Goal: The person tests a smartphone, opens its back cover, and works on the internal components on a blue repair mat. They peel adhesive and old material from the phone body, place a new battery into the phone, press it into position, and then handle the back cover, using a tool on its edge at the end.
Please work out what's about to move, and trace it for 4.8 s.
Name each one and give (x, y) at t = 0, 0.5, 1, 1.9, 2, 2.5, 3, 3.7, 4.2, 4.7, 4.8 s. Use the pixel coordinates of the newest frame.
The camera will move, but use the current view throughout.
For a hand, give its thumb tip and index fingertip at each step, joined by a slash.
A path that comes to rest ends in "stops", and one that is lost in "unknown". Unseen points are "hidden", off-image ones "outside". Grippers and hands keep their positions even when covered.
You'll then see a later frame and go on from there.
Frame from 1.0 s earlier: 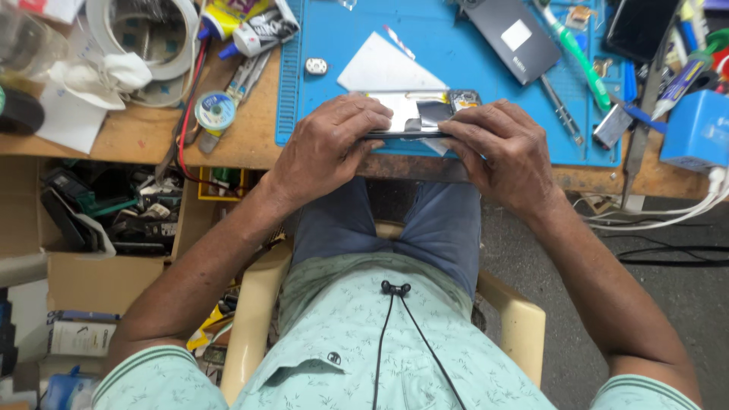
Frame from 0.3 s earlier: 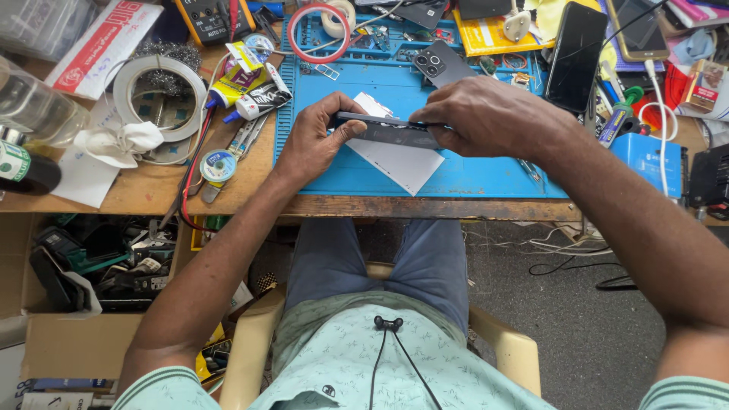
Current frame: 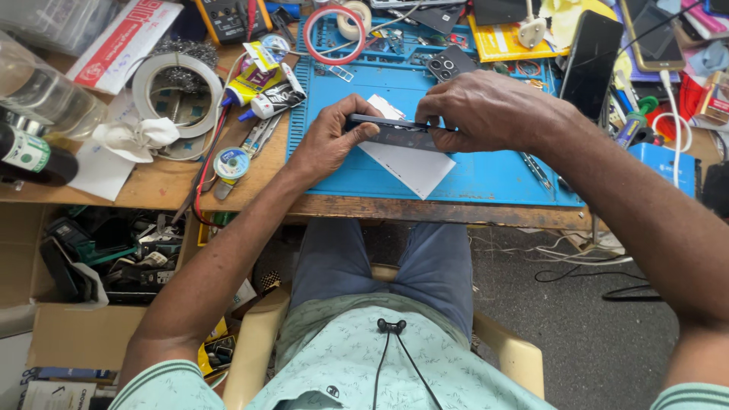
dark smartphone body without back cover: (408, 133) (411, 135) (409, 140) (413, 143) (412, 144) (412, 147) stops
left hand: (379, 129)/(378, 123) (384, 135)/(383, 126) (385, 138)/(385, 126) (382, 141)/(376, 134) (382, 143)/(380, 131) (379, 143)/(365, 115) (378, 149)/(371, 106) (378, 147)/(370, 105) (382, 147)/(379, 117) (387, 134)/(389, 129) (380, 133)/(388, 130)
right hand: (448, 137)/(426, 117) (423, 125)/(393, 112) (373, 136)/(368, 112) (371, 126)/(372, 120) (378, 134)/(369, 125) (358, 123)/(361, 121) (412, 135)/(390, 124) (463, 154)/(439, 140) (448, 158)/(441, 141) (443, 152)/(441, 148) (438, 155)/(437, 149)

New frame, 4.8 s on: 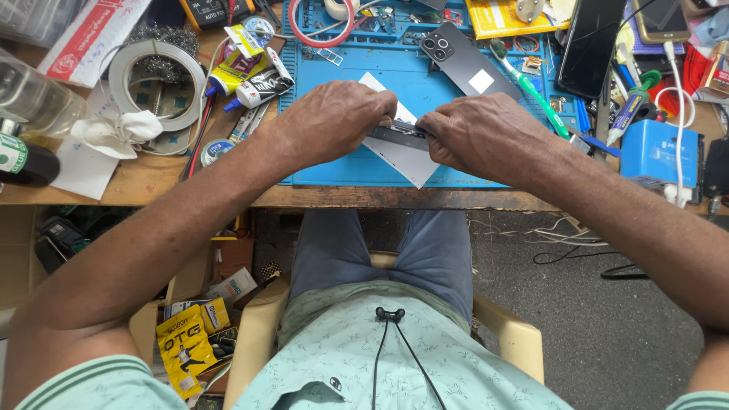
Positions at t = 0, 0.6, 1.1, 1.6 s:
left hand: (375, 117)/(382, 114) (378, 116)/(386, 106) (359, 125)/(370, 117) (360, 128)/(370, 124)
right hand: (436, 139)/(434, 133) (429, 127)/(434, 121) (570, 81)/(572, 69) (530, 164)/(531, 144)

